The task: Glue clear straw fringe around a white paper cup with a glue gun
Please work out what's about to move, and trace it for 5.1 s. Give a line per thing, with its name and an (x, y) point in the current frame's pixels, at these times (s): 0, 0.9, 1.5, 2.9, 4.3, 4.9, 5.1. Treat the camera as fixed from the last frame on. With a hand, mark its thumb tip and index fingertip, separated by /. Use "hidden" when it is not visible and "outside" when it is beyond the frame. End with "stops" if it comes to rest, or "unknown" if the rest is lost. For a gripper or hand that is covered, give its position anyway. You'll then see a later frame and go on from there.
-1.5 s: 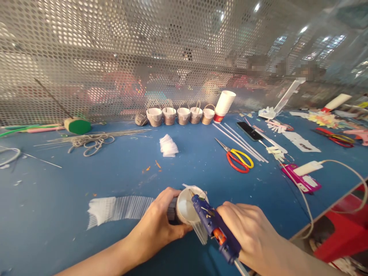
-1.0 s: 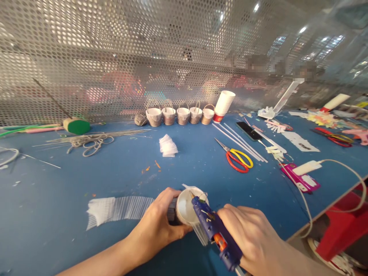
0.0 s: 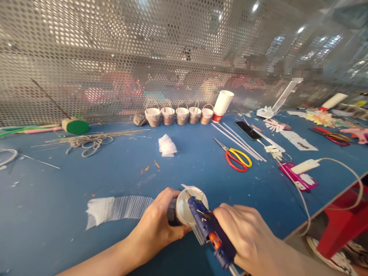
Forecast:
blue hot glue gun: (209, 227) (234, 202) (210, 165) stops
clear pleated fringe strip: (122, 209) (122, 209) (122, 209) (110, 210) (115, 206) stops
left hand: (187, 224)/(185, 202) (185, 224)/(184, 202) (171, 227)/(180, 198) (175, 183)/(177, 184) (175, 187)/(185, 191) stops
right hand: (230, 227)/(223, 240) (223, 206)/(226, 207) (206, 170)/(206, 168) (184, 178)/(181, 180) (191, 186)/(186, 191) (193, 186)/(188, 193) (193, 186)/(188, 193)

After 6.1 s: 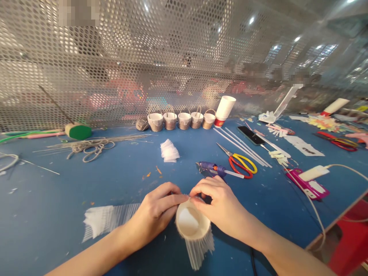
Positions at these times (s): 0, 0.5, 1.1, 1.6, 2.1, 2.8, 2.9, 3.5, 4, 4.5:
clear pleated fringe strip: (115, 217) (115, 217) (119, 218) (119, 219) (112, 219) (180, 198) (180, 198) (175, 205) (173, 199) (175, 188)
left hand: (178, 201)/(190, 201) (179, 204)/(192, 205) (184, 201)/(185, 205) (187, 202)/(187, 204) (183, 193)/(181, 191) (167, 200)/(167, 207) (167, 198)/(167, 207) (162, 199)/(165, 201) (168, 204)/(165, 201) (162, 182)/(167, 184)
right hand: (194, 196)/(193, 203) (196, 195)/(195, 205) (196, 196)/(195, 206) (198, 198)/(195, 204) (208, 198)/(201, 197) (214, 210)/(200, 216) (216, 207)/(199, 212) (198, 201)/(196, 206) (200, 198)/(201, 208) (201, 202)/(202, 207)

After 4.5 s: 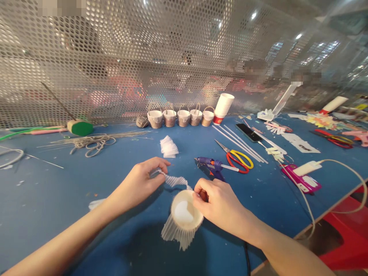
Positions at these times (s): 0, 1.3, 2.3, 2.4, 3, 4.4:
blue hot glue gun: (211, 166) (211, 166) (211, 166) (211, 166) (211, 166) (215, 246)
clear pleated fringe strip: (174, 181) (169, 191) (173, 195) (173, 195) (173, 193) (172, 198)
left hand: (161, 175)/(166, 177) (180, 191)/(179, 196) (181, 197)/(179, 199) (181, 197)/(179, 199) (181, 193)/(177, 197) (181, 198)/(179, 200)
right hand: (198, 194)/(199, 199) (196, 193)/(197, 202) (192, 194)/(192, 199) (193, 193)/(192, 199) (227, 183)/(235, 189) (239, 236)/(233, 249)

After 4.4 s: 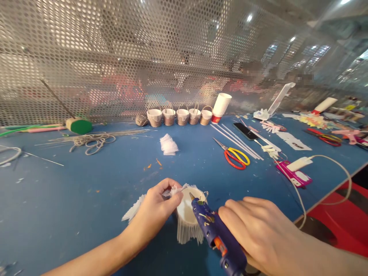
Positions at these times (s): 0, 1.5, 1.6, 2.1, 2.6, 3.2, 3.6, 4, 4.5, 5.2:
blue hot glue gun: (215, 232) (207, 232) (204, 233) (211, 232) (230, 167) (216, 165) stops
white paper cup: (190, 207) (193, 206) (195, 204) (193, 206) (194, 207) (195, 207) (194, 211) (194, 211) stops
left hand: (182, 191)/(180, 194) (187, 194)/(182, 197) (186, 195)/(182, 197) (183, 200)/(182, 198) (183, 199)/(181, 196) (183, 198)/(185, 186) (182, 199)/(186, 193) (180, 199)/(184, 198) stops
right hand: (237, 225)/(232, 236) (227, 217)/(226, 229) (226, 219)/(226, 232) (230, 216)/(231, 232) (223, 175)/(223, 180) (240, 195)/(243, 199) (195, 190)/(192, 190) (199, 190)/(191, 195) (190, 190)/(189, 195) (191, 190)/(196, 196)

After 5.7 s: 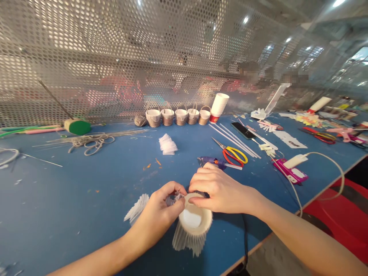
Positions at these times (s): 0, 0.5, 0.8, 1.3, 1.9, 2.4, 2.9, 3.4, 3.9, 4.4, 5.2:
white paper cup: (195, 216) (197, 215) (197, 216) (197, 219) (201, 207) (190, 201) (171, 193) (177, 193) (183, 193) (182, 195) (183, 197)
clear pleated fringe strip: (175, 199) (175, 198) (176, 199) (178, 200) (184, 191) (174, 195) (179, 202) (188, 202) (167, 199) (164, 196) (168, 208)
left hand: (183, 199)/(185, 200) (185, 198)/(185, 202) (185, 200)/(186, 203) (186, 201)/(186, 202) (179, 183)/(178, 181) (178, 201)/(179, 199) (169, 178)/(173, 180) (168, 180)/(172, 178) (174, 183)/(173, 184) (173, 176)/(175, 183) (176, 188)/(180, 184)
right hand: (191, 196)/(196, 198) (189, 192)/(197, 197) (194, 206)/(197, 196) (201, 198)/(201, 196) (211, 197)/(213, 200) (205, 209)/(211, 211) (200, 197)/(204, 205) (198, 181)/(197, 185) (192, 180)/(191, 182) (183, 178)/(179, 177) (185, 182)/(183, 188)

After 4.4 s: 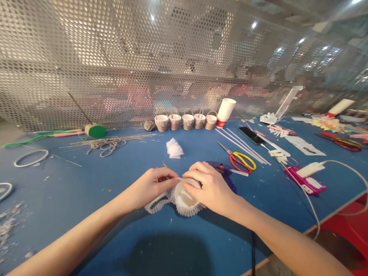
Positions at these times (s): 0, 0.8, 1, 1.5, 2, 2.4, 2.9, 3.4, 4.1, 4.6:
white paper cup: (187, 198) (188, 200) (188, 202) (188, 195) (188, 197) (185, 197) (186, 200) (185, 203) (181, 204) (189, 201)
clear pleated fringe strip: (169, 198) (173, 210) (176, 210) (171, 197) (170, 197) (167, 201) (167, 204) (166, 207) (160, 206) (169, 214)
left hand: (179, 179)/(180, 186) (181, 190)/(185, 187) (178, 190)/(184, 187) (184, 177)/(185, 182) (185, 179)/(185, 183) (182, 179)/(183, 185) (180, 182)/(184, 188) (182, 184)/(183, 194) (178, 188)/(184, 180) (183, 211)/(187, 189)
right hand: (188, 181)/(184, 181) (190, 185)/(188, 191) (190, 186)/(189, 191) (194, 178)/(188, 180) (193, 181)/(188, 181) (192, 181)/(187, 184) stops

